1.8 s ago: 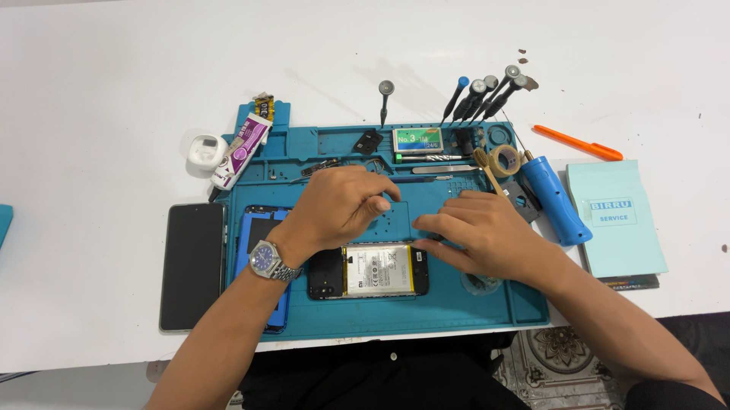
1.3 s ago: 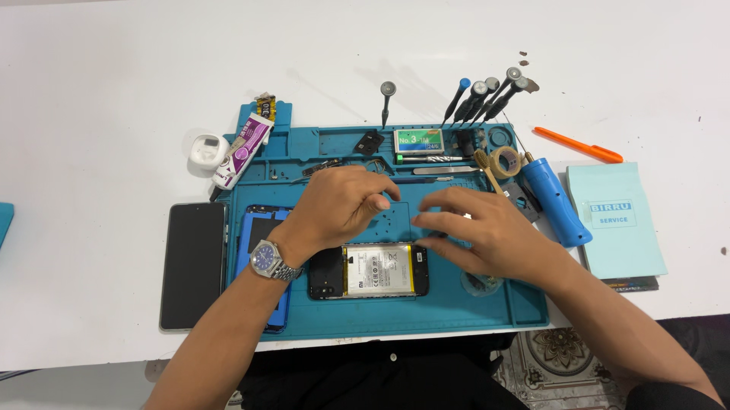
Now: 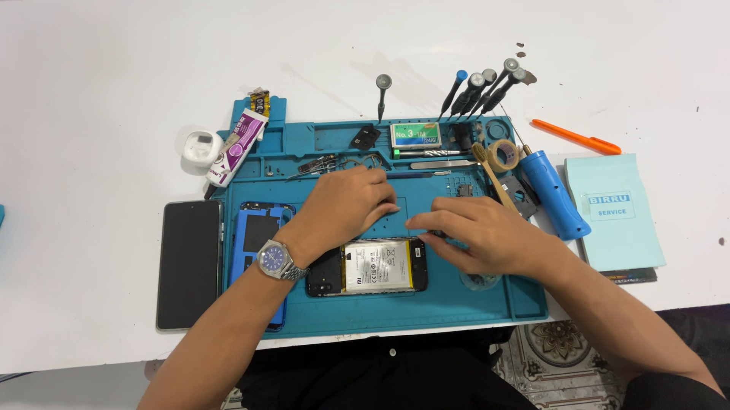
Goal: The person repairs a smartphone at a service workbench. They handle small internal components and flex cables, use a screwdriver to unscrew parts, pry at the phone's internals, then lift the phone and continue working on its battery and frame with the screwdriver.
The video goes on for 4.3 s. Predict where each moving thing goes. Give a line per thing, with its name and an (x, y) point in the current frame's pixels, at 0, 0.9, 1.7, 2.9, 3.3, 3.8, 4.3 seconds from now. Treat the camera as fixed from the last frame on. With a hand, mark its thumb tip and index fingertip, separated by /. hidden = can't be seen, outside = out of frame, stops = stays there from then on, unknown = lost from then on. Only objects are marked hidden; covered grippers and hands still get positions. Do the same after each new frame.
dark gray precision screwdriver: (437, 233) (435, 238) (432, 197) stops
left hand: (397, 211)/(386, 206) (403, 197)/(384, 189) (394, 172)/(386, 186) (396, 178)/(389, 193) (398, 176)/(391, 192) (397, 177)/(390, 193) (393, 175)/(399, 177)
right hand: (424, 241)/(412, 222) (421, 241)/(412, 219) (432, 211)/(445, 197) (437, 210)/(447, 198) (436, 212)/(448, 201) (435, 213)/(448, 202) (437, 208)/(448, 195)

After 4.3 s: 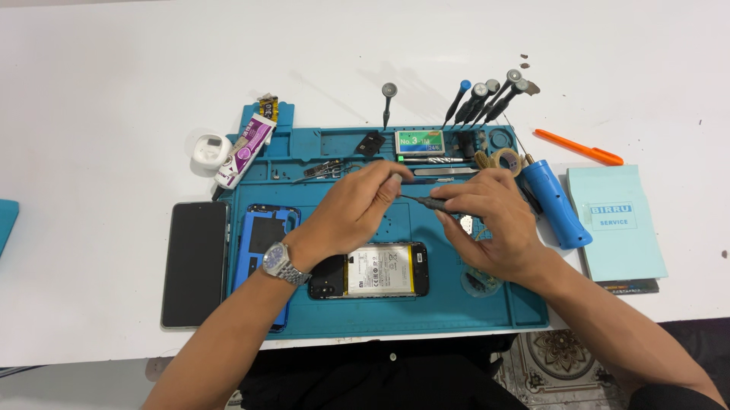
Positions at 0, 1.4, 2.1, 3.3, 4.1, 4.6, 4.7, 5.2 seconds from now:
opened smartphone with exposed battery: (370, 271) (371, 271) (325, 175) (351, 221) (355, 229) stops
dark gray precision screwdriver: (438, 204) (471, 183) (468, 192) (437, 188) (437, 195) (437, 189) stops
left hand: (397, 181)/(403, 183) (394, 295)/(397, 238) (331, 124)/(348, 125) (348, 137)/(397, 175) (361, 148)/(399, 182) (376, 161)/(393, 183) stops
right hand: (440, 214)/(451, 202) (463, 188)/(489, 176) (456, 201)/(487, 182) (438, 200)/(463, 191) (429, 206)/(437, 189) (427, 203)/(434, 175) (426, 201)/(431, 180) (422, 209)/(427, 182)

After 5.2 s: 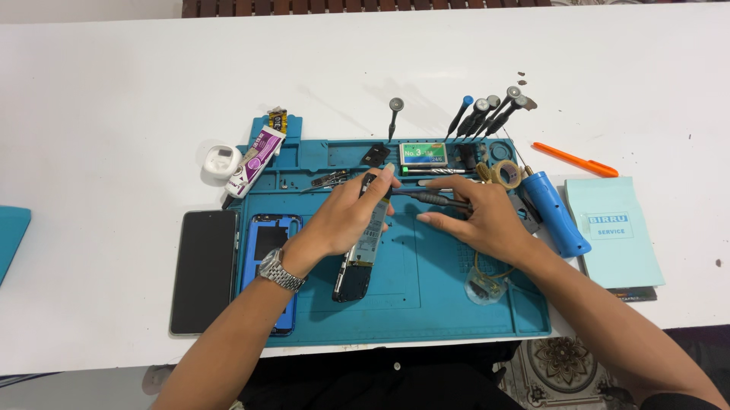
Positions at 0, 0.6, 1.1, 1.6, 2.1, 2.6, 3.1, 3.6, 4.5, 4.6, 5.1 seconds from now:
right hand: (425, 219)/(430, 193) (422, 217)/(426, 200) (427, 211)/(427, 196) (432, 208)/(431, 188) (432, 215)/(434, 189) (432, 215)/(436, 196) (433, 213)/(439, 196) (430, 210)/(435, 198) (427, 210)/(433, 202) (426, 210)/(433, 204) (441, 196)/(457, 165)

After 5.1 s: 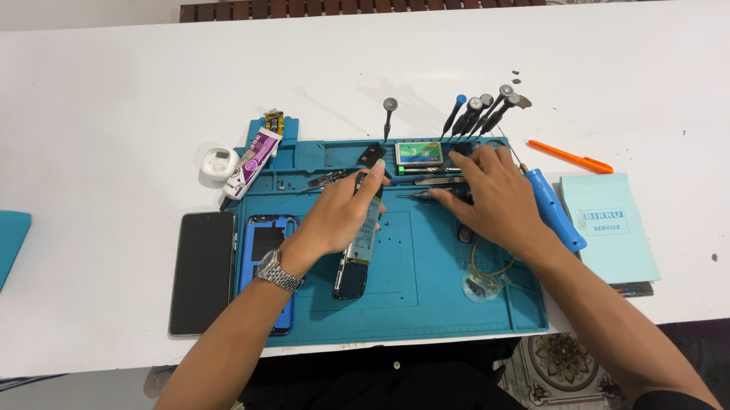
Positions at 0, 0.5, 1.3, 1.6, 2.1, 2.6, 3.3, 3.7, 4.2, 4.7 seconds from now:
silver screwdriver with green cap: (432, 170) (431, 170) (434, 176) (464, 163) (461, 148) (493, 170) (470, 179) (464, 179) stops
left hand: (380, 168)/(388, 190) (380, 168)/(388, 191) (377, 169)/(387, 191) (378, 167)/(387, 190) (378, 167)/(387, 192) (377, 168)/(387, 191) (389, 193)/(408, 207) (357, 184)/(407, 187) (358, 193)/(407, 196) (367, 201)/(410, 201)
right hand: (438, 195)/(454, 165) (442, 183)/(439, 162) (436, 185)/(437, 175) (446, 172)/(446, 160) (454, 167)/(463, 135) (475, 154)/(470, 138) (504, 143)/(452, 168) (482, 152)/(470, 169) stops

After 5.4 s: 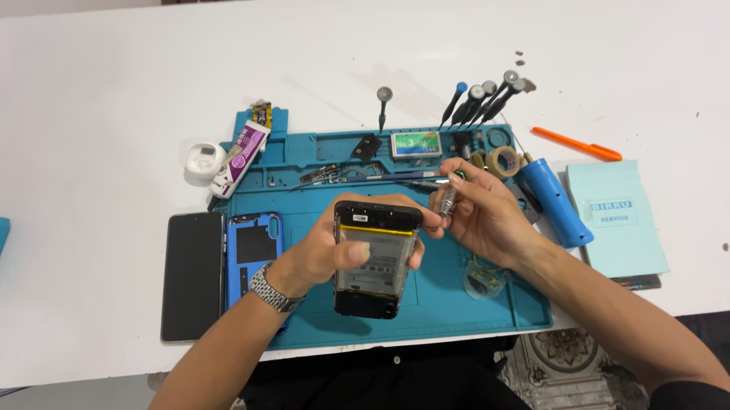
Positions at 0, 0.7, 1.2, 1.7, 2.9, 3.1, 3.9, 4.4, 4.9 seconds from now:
opened smartphone with exposed battery: (374, 259) (380, 259) (382, 260) (378, 246) (371, 229) (371, 228) (371, 229) (372, 232) (374, 242)
silver screwdriver with green cap: (449, 197) (446, 226) (446, 234) (477, 187) (476, 185) (472, 189) (470, 188) (467, 193) (470, 202)
left hand: (363, 249)/(428, 226) (367, 275)/(437, 247) (367, 282)/(441, 244) (367, 241)/(433, 209) (358, 180)/(405, 171) (357, 177)/(405, 172) (358, 179)/(402, 171) (370, 178)/(408, 177) (374, 186)/(412, 191)
right hand: (458, 174)/(441, 172) (450, 199)/(426, 213) (447, 207)/(421, 230) (485, 170)/(463, 187) (501, 184)/(520, 183) (495, 186)/(516, 185) (494, 188)/(512, 187) (477, 191)/(507, 189) (458, 202)/(505, 194)

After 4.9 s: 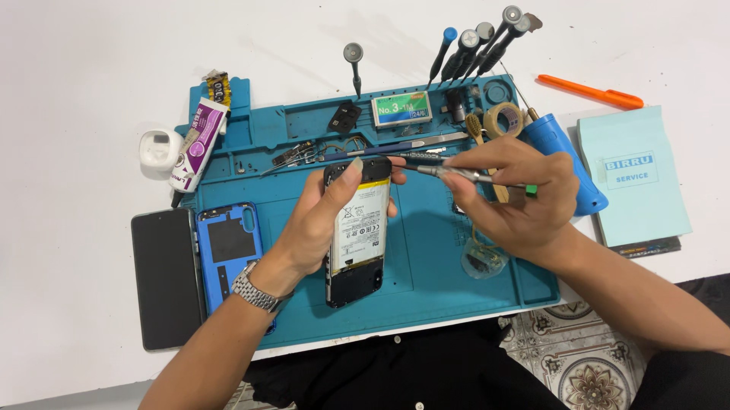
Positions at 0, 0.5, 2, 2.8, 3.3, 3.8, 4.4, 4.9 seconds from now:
opened smartphone with exposed battery: (358, 230) (356, 231) (346, 213) (326, 191) (319, 187) (313, 177) (314, 189) (316, 185)
dark gray precision screwdriver: (427, 158) (427, 158) (427, 158) (426, 155) (419, 159) (451, 157) (420, 178) (434, 199)
silver screwdriver with green cap: (465, 175) (464, 191) (491, 152) (454, 116) stops
left hand: (352, 168)/(399, 166) (345, 161)/(398, 165) (321, 141)/(372, 142) (293, 117)/(340, 122) (283, 120)/(320, 109) (279, 110)/(311, 106) (313, 115)/(329, 100) (314, 113)/(319, 115)
right hand: (451, 177)/(506, 167) (443, 197)/(487, 180) (461, 151)/(504, 128) (442, 161)/(435, 144) (422, 170)/(419, 151) (430, 165)/(434, 163) (418, 187)/(411, 168) (427, 197)/(430, 197)

